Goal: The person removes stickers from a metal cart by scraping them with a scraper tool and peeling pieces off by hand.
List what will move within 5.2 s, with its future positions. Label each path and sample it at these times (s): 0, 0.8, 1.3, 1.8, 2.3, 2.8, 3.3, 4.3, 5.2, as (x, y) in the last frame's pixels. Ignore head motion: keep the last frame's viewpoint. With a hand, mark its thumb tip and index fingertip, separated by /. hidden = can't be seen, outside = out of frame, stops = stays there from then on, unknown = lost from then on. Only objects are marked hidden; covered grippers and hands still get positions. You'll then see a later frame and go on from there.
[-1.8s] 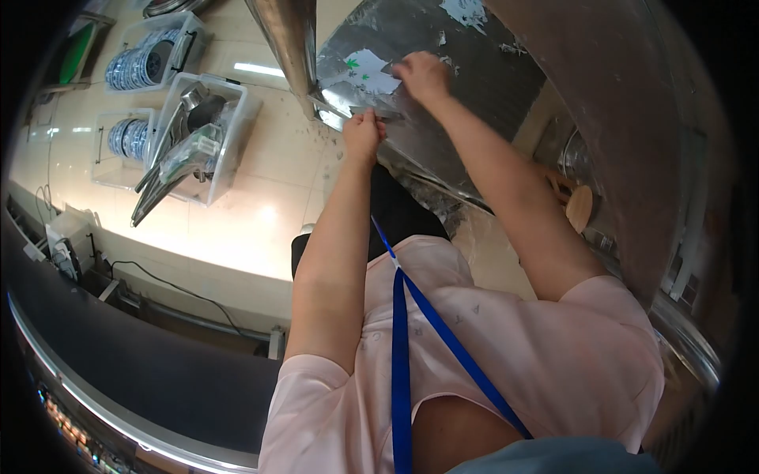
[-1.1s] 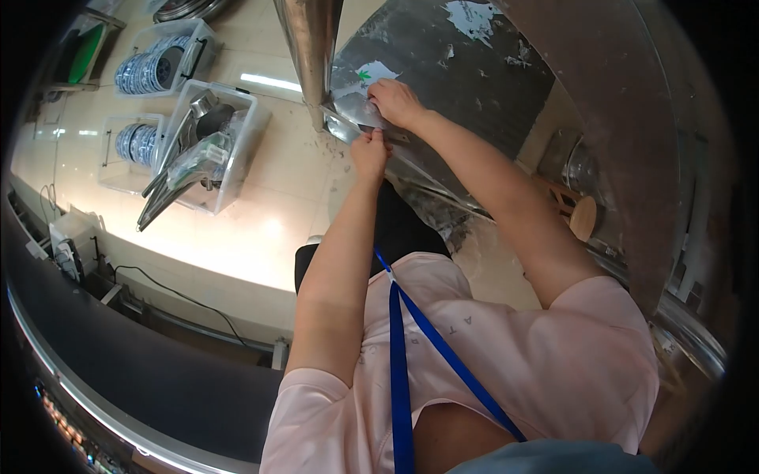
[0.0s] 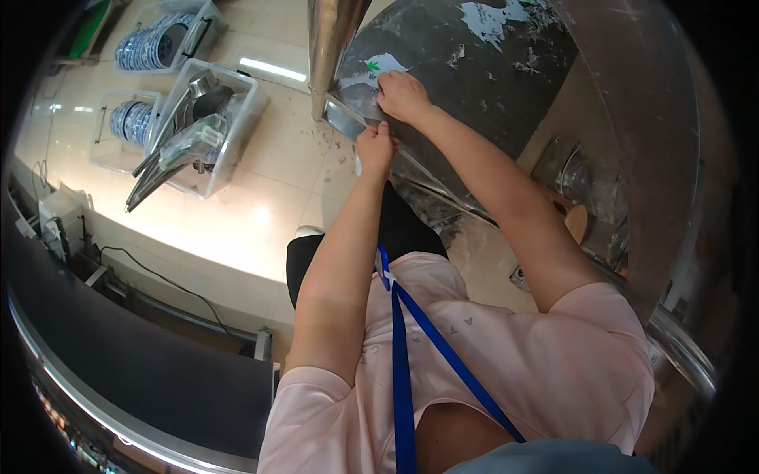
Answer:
flat metal scraper blade: (387, 129) (386, 127) (390, 126) (390, 126) (389, 125) (393, 125) (403, 114) (401, 109) (402, 102)
left hand: (385, 121)/(391, 134) (386, 122)/(393, 135) (385, 119)/(393, 133) (384, 118)/(393, 131) (384, 118)/(392, 130) (385, 119)/(394, 129) (395, 109)/(405, 118) (388, 106)/(394, 109) (386, 106)/(399, 112)
right hand: (382, 91)/(384, 85) (377, 89)/(381, 86) (381, 88)/(389, 83) (382, 77)/(386, 77) (383, 86)/(384, 83) (467, 63)/(466, 63) (451, 86)/(463, 89) (417, 101)/(413, 104) (412, 97)/(411, 100)

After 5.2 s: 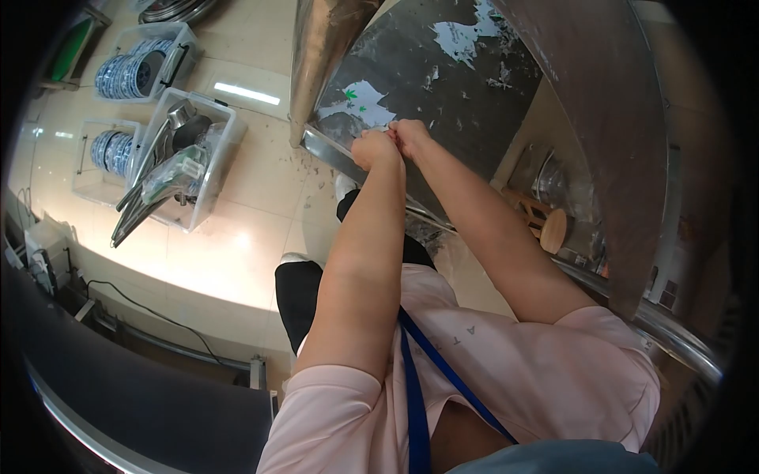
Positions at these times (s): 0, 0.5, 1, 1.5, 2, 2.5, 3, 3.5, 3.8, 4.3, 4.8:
left hand: (365, 135)/(377, 139) (365, 135)/(373, 141) (367, 134)/(376, 141) (365, 133)/(375, 142) (366, 133)/(377, 141) (376, 132)/(392, 134) (375, 134)/(392, 128) (372, 134)/(390, 130) (370, 135)/(385, 138) (362, 127)/(374, 133) (357, 128)/(362, 140)

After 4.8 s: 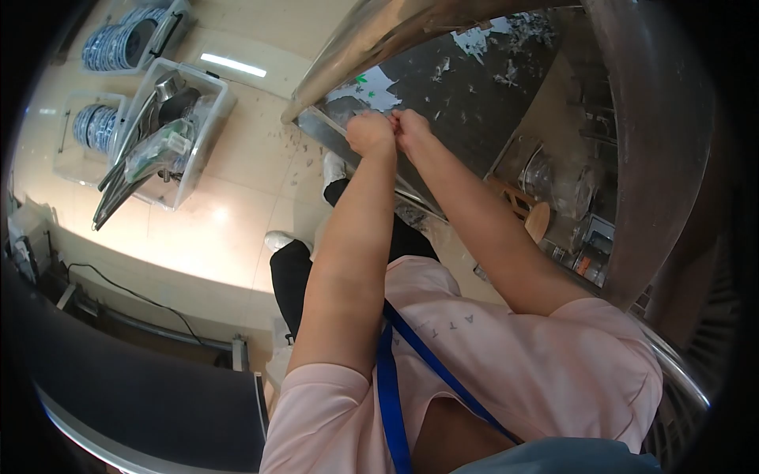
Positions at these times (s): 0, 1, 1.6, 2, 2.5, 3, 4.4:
flat metal scraper blade: (378, 113) (366, 117) (367, 125) (367, 131) (368, 139) (353, 162) (363, 161)
left hand: (365, 113)/(369, 126) (349, 111)/(350, 121) (354, 106)/(351, 116) (352, 106)/(351, 117) (354, 132)/(354, 140) (341, 156)/(343, 166) (351, 157)/(353, 165)
right hand: (391, 112)/(392, 112) (379, 117)/(379, 118) (376, 112)/(377, 112) (376, 106)/(375, 109) (369, 124)/(365, 127) (403, 94)/(413, 94) (405, 81)/(407, 76)

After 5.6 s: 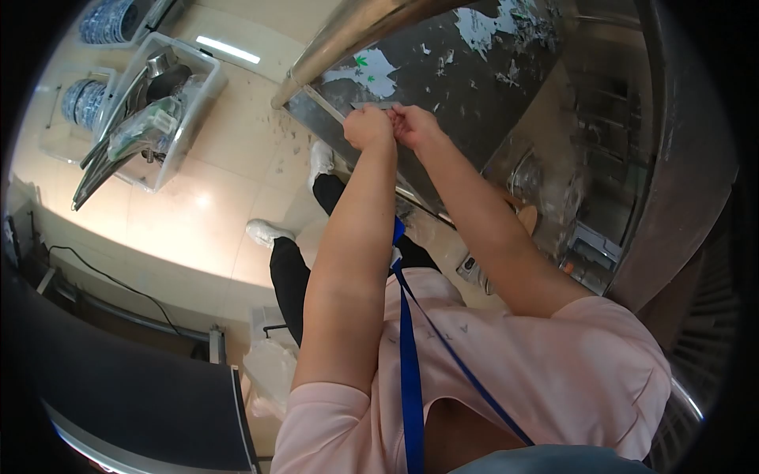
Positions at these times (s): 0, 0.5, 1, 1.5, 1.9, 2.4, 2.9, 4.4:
flat metal scraper blade: (375, 105) (375, 100) (375, 99) (378, 98) (377, 99) (376, 101) (353, 123) (363, 139)
left hand: (369, 106)/(370, 114) (368, 102)/(371, 112) (365, 101)/(375, 111) (369, 94)/(376, 106) (371, 92)/(371, 103) (361, 96)/(362, 106) (345, 116)/(347, 128) (352, 133)/(355, 145)
right hand: (396, 104)/(394, 106) (393, 97)/(391, 97) (393, 95)/(393, 99) (387, 100)/(388, 100) (385, 97)/(384, 95) (396, 99)/(394, 108) (379, 96)/(380, 91) (385, 87)/(386, 83)

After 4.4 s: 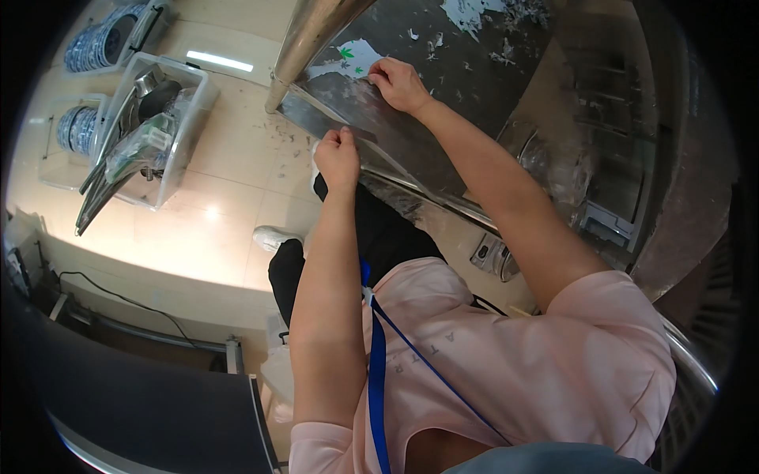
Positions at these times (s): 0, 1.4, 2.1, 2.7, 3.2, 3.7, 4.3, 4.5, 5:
flat metal scraper blade: (356, 133) (374, 119) (364, 109) (365, 111) (373, 119) stops
small torn sticker scrap: hidden hidden hidden hidden (385, 62) (407, 47) hidden hidden hidden
left hand: (344, 128)/(348, 141) (369, 110)/(373, 124) stops
right hand: (373, 77)/(374, 72) (364, 74)/(364, 70) (364, 77)/(365, 73) (377, 64)/(380, 62) (389, 56)/(383, 58) (413, 44)/(401, 49) (458, 29)/(445, 31) (469, 20)/(448, 22) (457, 38)/(461, 21)

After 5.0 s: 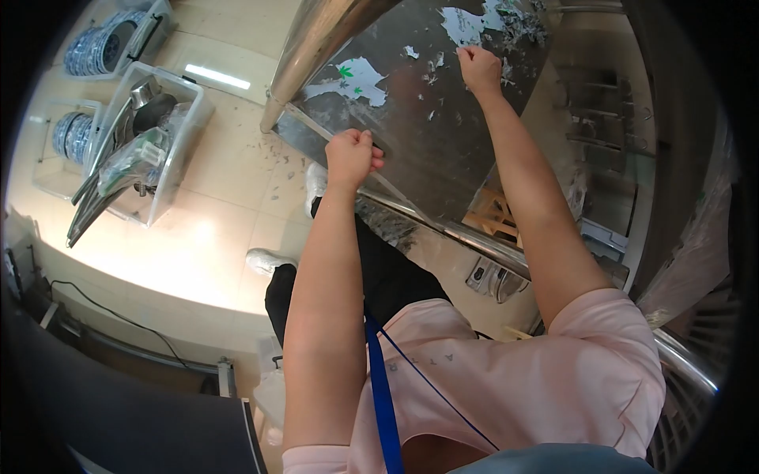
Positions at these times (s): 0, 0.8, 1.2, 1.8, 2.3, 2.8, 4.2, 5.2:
flat metal scraper blade: (372, 145) (376, 119) (365, 112) (368, 117) (362, 106) hidden (372, 111) (368, 115)
left hand: (368, 132)/(373, 145) (369, 112)/(377, 120) (361, 114)/(371, 118) (359, 116)/(370, 121) (355, 106)/(360, 115) (354, 89)/(359, 99) (351, 104)/(360, 114) (352, 120)/(358, 135)
right hand: (458, 58)/(463, 40) (386, 111)/(384, 115) (386, 107)/(385, 108) (382, 109)/(381, 111) (377, 107)/(378, 106) (380, 94)/(381, 94) (394, 112)/(394, 121) (387, 102)/(388, 104)

